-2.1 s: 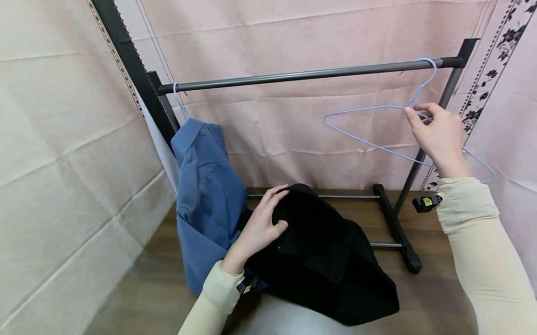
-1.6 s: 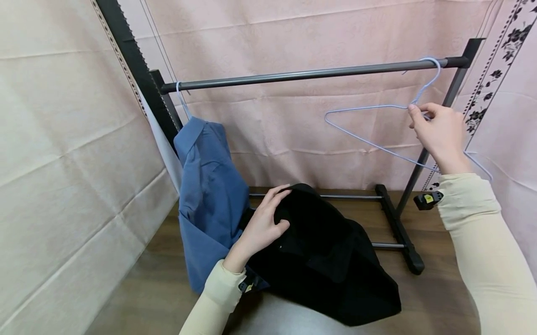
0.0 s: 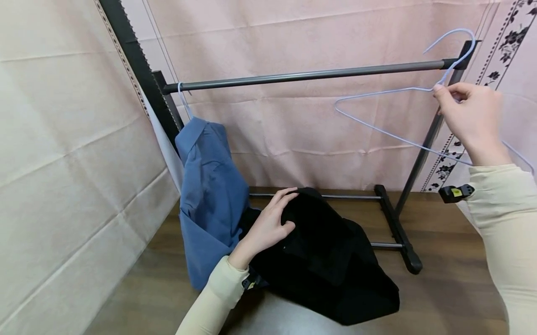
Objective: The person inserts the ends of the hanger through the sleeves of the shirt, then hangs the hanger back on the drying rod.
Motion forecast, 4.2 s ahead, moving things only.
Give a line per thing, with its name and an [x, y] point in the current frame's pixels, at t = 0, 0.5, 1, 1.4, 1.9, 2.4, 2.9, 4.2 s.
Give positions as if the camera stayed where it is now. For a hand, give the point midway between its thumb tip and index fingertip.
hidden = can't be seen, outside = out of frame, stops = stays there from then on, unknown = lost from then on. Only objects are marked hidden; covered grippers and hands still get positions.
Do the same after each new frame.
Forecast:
light blue wire hanger: [435, 92] [445, 88] [428, 110] [412, 134] [383, 159] [375, 172] [382, 170] [338, 203]
left hand: [293, 208] [294, 207] [289, 205] [285, 202] [284, 203] [285, 202] [286, 201] [319, 211]
right hand: [436, 90] [447, 88] [429, 110] [413, 133] [386, 158] [373, 171] [379, 172] [334, 205]

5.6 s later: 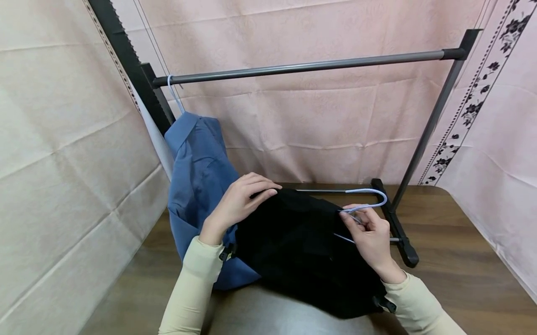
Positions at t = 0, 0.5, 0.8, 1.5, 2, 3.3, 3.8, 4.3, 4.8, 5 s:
light blue wire hanger: [346, 212] [336, 216] [336, 214] [344, 214] [379, 212] [363, 212] [346, 212] [331, 215] [311, 202] [307, 200]
black button-up shirt: [309, 253] [308, 255] [306, 257] [304, 271] [302, 252] [304, 259] [305, 265] [307, 267] [308, 264] [308, 263]
left hand: [275, 191] [289, 191] [313, 203] [341, 238] [261, 169] [291, 191] [315, 214] [305, 226] [290, 214] [288, 211]
right hand: [342, 214] [330, 213] [328, 213] [335, 221] [362, 214] [352, 216] [342, 217] [322, 221] [347, 201] [366, 191]

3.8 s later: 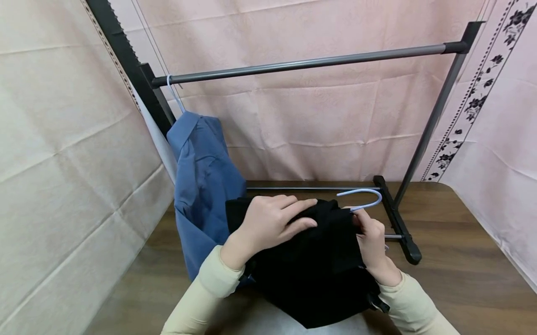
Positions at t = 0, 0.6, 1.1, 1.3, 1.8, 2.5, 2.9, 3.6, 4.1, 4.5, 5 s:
light blue wire hanger: [347, 210] [332, 213] [311, 200] [307, 199] [301, 196] [301, 196] [299, 194] [289, 186] [286, 182] [291, 182] [295, 183]
black button-up shirt: [306, 263] [308, 266] [308, 262] [308, 261] [308, 260] [308, 261] [307, 260] [305, 258] [306, 259] [311, 256] [315, 254]
left hand: [315, 212] [306, 225] [290, 212] [288, 210] [280, 209] [281, 208] [278, 208] [268, 200] stops
right hand: [344, 215] [323, 219] [348, 199] [367, 188] [371, 194] [337, 234] [335, 242] [357, 232] [370, 226] [387, 214] [396, 205]

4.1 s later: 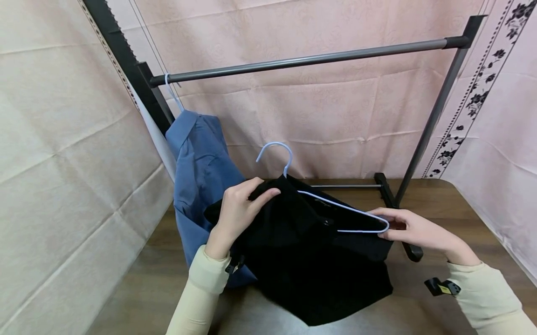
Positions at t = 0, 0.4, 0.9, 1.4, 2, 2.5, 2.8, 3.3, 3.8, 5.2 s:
light blue wire hanger: [286, 181] [291, 180] [295, 181] [299, 179] [306, 178] [314, 185] [320, 189] [321, 188] [339, 182] [351, 158]
black button-up shirt: [307, 258] [312, 255] [316, 253] [314, 251] [314, 248] [315, 250] [315, 253] [315, 255] [318, 245] [328, 234]
left hand: [270, 194] [269, 196] [270, 197] [274, 197] [281, 199] [285, 203] [290, 206] [282, 197] [241, 184] [234, 183]
right hand: [371, 224] [388, 212] [397, 203] [378, 197] [347, 195] [341, 200] [337, 203] [340, 203] [356, 196] [378, 180]

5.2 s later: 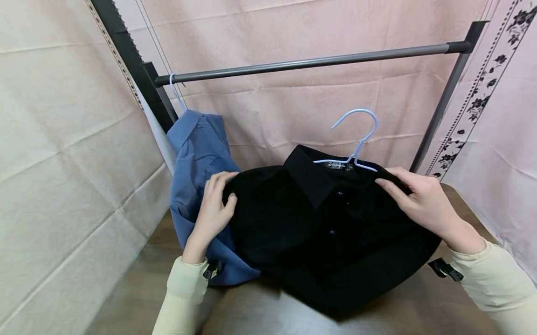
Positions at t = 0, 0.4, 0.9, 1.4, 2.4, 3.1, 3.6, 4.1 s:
light blue wire hanger: [352, 160] [342, 166] [332, 174] [314, 169] [295, 163] [302, 167] [309, 152] [344, 110]
black button-up shirt: [329, 234] [326, 238] [324, 241] [316, 239] [310, 235] [312, 242] [314, 232] [323, 207]
left hand: [236, 183] [271, 174] [272, 193] [256, 189] [246, 186] [251, 188] [247, 172] [237, 168]
right hand: [379, 182] [368, 186] [373, 197] [385, 198] [394, 200] [378, 202] [394, 192] [418, 170]

